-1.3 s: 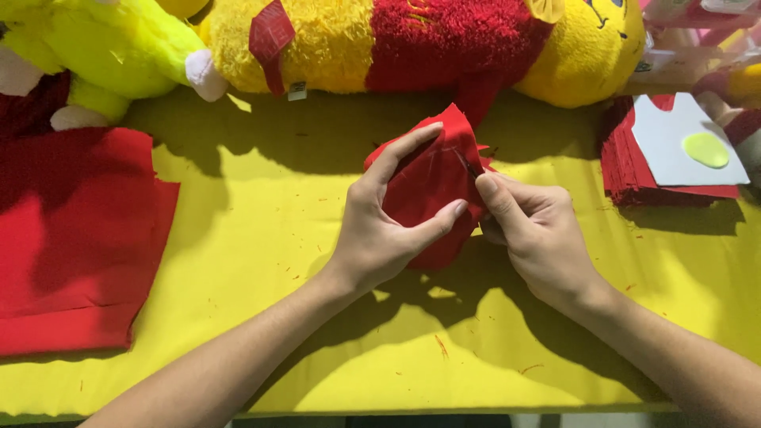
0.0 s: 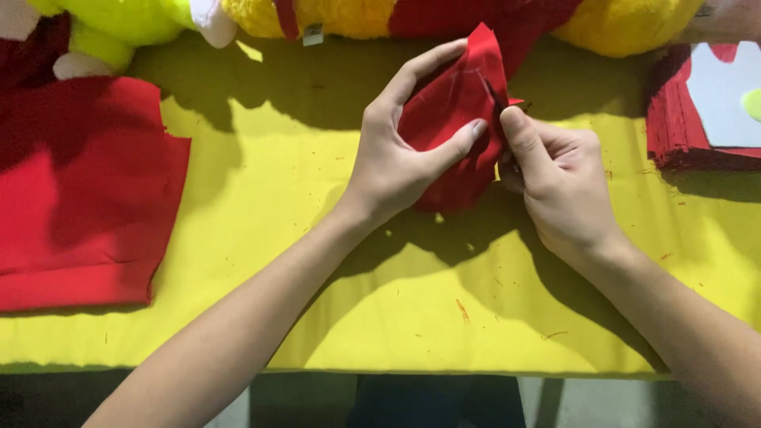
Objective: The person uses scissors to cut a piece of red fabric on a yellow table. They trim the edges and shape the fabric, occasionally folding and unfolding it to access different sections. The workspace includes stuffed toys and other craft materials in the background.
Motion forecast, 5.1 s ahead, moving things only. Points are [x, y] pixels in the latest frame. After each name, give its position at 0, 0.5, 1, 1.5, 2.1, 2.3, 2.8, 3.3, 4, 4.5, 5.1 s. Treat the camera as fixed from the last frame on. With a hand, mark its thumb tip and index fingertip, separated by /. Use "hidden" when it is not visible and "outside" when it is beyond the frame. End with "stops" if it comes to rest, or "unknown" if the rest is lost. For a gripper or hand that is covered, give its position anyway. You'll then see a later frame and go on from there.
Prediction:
small red fabric piece with chalk marks: [454, 119] [458, 119] [460, 118] [459, 118] [459, 122] [463, 123] [465, 127] [454, 138] [445, 160] [442, 163] [441, 166]
small dark scissors: [501, 109] [498, 110] [501, 108] [499, 107] [500, 110] [502, 109] [503, 111] [501, 112] [497, 130] [495, 137] [490, 141]
left hand: [481, 125]/[462, 43] [484, 128]/[465, 45] [489, 126]/[463, 42] [486, 125]/[460, 41] [489, 129]/[464, 44] [492, 134]/[467, 47] [495, 139]/[475, 52] [482, 132]/[477, 66] [472, 167]/[486, 98] [469, 172]/[489, 109] [467, 177]/[488, 114]
right hand: [509, 116]/[508, 174] [505, 119]/[508, 174] [511, 116]/[516, 174] [508, 116]/[517, 174] [507, 116]/[496, 167] [509, 116]/[495, 168] [510, 115]/[515, 176] [509, 118]/[537, 174] [506, 130]/[532, 177] [505, 136]/[530, 184] [499, 141]/[521, 189]

